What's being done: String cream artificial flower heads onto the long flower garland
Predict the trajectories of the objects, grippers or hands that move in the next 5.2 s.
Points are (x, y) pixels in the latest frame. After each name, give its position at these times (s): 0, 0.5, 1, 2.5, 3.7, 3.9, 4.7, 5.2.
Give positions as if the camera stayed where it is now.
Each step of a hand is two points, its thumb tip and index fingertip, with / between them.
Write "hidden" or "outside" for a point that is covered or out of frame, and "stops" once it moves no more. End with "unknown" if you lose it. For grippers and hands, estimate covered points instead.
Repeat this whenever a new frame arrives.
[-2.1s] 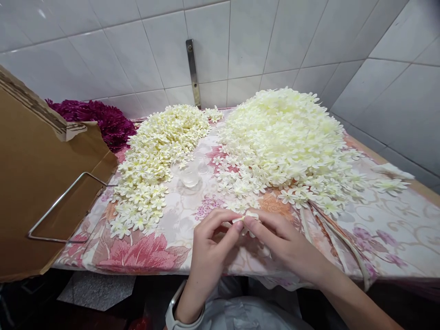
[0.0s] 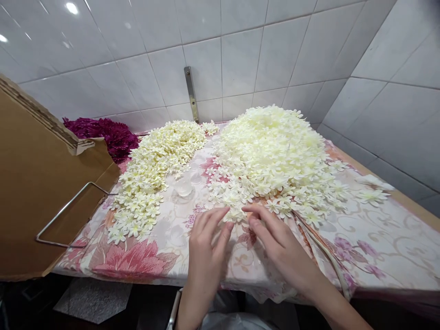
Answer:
cream artificial flower head: (236, 214) (255, 230) (258, 229) (258, 232) (220, 215) (217, 221) hidden hidden
left hand: (225, 221)/(229, 208) (247, 227)/(251, 229) (247, 225)/(250, 226) (248, 229)/(251, 236) (228, 212)/(229, 208) (217, 220)/(222, 212) (141, 191)/(146, 192) (137, 198)/(143, 195)
right hand: (251, 218)/(244, 219) (250, 233)/(244, 214) (254, 234)/(263, 257) (260, 230)/(271, 252) (260, 207)/(254, 209) (267, 213)/(259, 204) (275, 233)/(269, 226) (275, 235)/(269, 231)

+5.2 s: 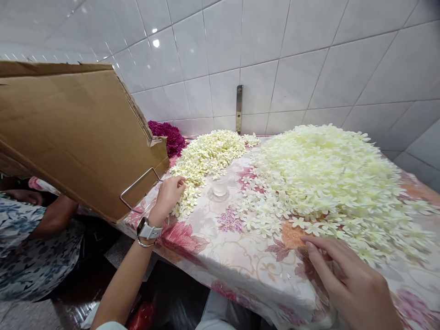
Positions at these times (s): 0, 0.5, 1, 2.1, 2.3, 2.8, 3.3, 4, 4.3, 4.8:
cream artificial flower head: hidden hidden hidden (202, 203) (201, 204) (201, 205) (203, 204) (206, 203) (216, 207) (245, 217)
left hand: (184, 185)/(187, 184) (267, 194)/(271, 178) (186, 179)/(189, 182) (199, 204)/(200, 202) (198, 204)/(200, 202) (198, 205)/(200, 204) (199, 205)/(202, 202) (203, 206)/(206, 199) (215, 210)/(210, 196) (245, 218)/(246, 218)
right hand: (312, 250)/(305, 247) (310, 251)/(303, 246) (310, 252)/(304, 248) (210, 193)/(212, 191) (211, 194)/(214, 192) (205, 191)/(209, 188) (199, 174)/(202, 172) (210, 195)/(214, 198) (221, 196)/(218, 210) (248, 213)/(244, 221)

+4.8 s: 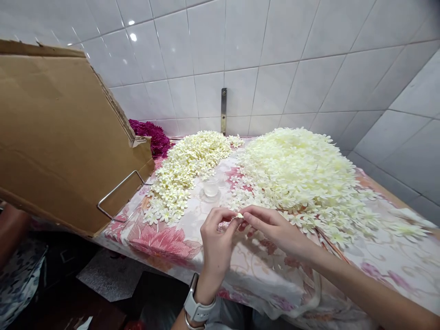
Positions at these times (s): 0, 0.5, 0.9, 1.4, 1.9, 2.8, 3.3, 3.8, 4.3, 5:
cream artificial flower head: (239, 216) (250, 227) (251, 228) (251, 220) (249, 218) (246, 213) hidden hidden hidden hidden
left hand: (238, 217)/(239, 217) (246, 222)/(251, 224) (239, 220)/(245, 215) (240, 220)/(235, 208) (256, 214)/(255, 216) (247, 209)/(246, 209) (254, 218)/(258, 216) (256, 215)/(261, 218) (218, 207)/(216, 202) (213, 207)/(212, 203)
right hand: (242, 212)/(237, 221) (251, 221)/(250, 240) (250, 233)/(250, 241) (251, 217)/(261, 233) (255, 216)/(239, 199) (254, 212)/(255, 208) (262, 221)/(248, 207) (260, 218)/(253, 222) (266, 199)/(264, 211) (268, 198)/(256, 194)

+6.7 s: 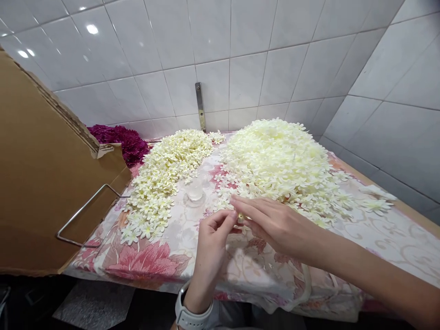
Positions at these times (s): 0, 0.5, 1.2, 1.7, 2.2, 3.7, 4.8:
small clear plastic cup: (195, 197) (195, 197) (195, 197) (195, 197) (195, 197) (195, 197) (218, 190)
cream artificial flower head: (241, 217) (249, 220) hidden hidden (286, 246) hidden hidden
left hand: (239, 212)/(246, 222) (244, 214)/(247, 237) (276, 248)/(255, 194) unknown
right hand: (244, 224)/(228, 210) (250, 210)/(250, 228) (304, 231)/(271, 191) (349, 269)/(293, 187) (294, 202)/(292, 159) (279, 219)/(313, 246) (223, 175)/(219, 175)

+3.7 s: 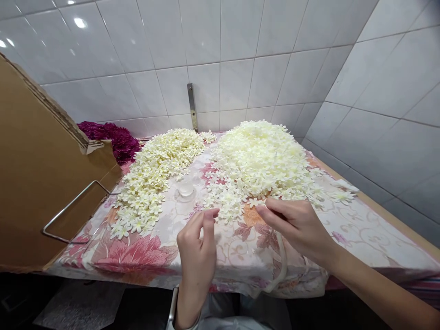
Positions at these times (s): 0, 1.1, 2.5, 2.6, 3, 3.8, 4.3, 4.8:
small clear plastic cup: (185, 191) (208, 185) (197, 184) stops
cream artificial flower head: hidden hidden hidden hidden (208, 168) (242, 212) (231, 218) (235, 214)
left hand: (208, 210)/(221, 214) (213, 191)/(211, 167) (204, 189)/(201, 169) (203, 189)/(200, 169) (201, 183)/(190, 167) (246, 211)/(249, 224) (229, 221)/(233, 222) (229, 217)/(233, 219)
right hand: (258, 205)/(285, 226) (211, 169)/(207, 170) (205, 184)/(198, 187) (201, 184)/(197, 186) (204, 169)/(206, 170) (249, 210)/(247, 216) (235, 217)/(232, 217) (237, 207)/(246, 225)

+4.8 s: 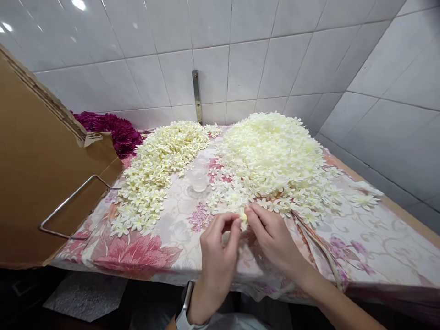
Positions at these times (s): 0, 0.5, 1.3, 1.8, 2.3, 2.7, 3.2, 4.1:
cream artificial flower head: (243, 218) (254, 210) hidden hidden hidden hidden hidden hidden
cream artificial flower head: hidden hidden hidden hidden hidden (225, 211) (230, 222) (232, 224)
left hand: (236, 221)/(239, 223) (219, 217)/(219, 210) (209, 214)/(206, 206) (191, 218)/(186, 210) (199, 218)/(195, 210) (227, 209)/(228, 209) (233, 226)/(230, 229) (229, 222)/(233, 226)
right hand: (244, 210)/(254, 230) (249, 206)/(242, 209) (238, 188)/(236, 197) (236, 180)/(231, 184) unknown

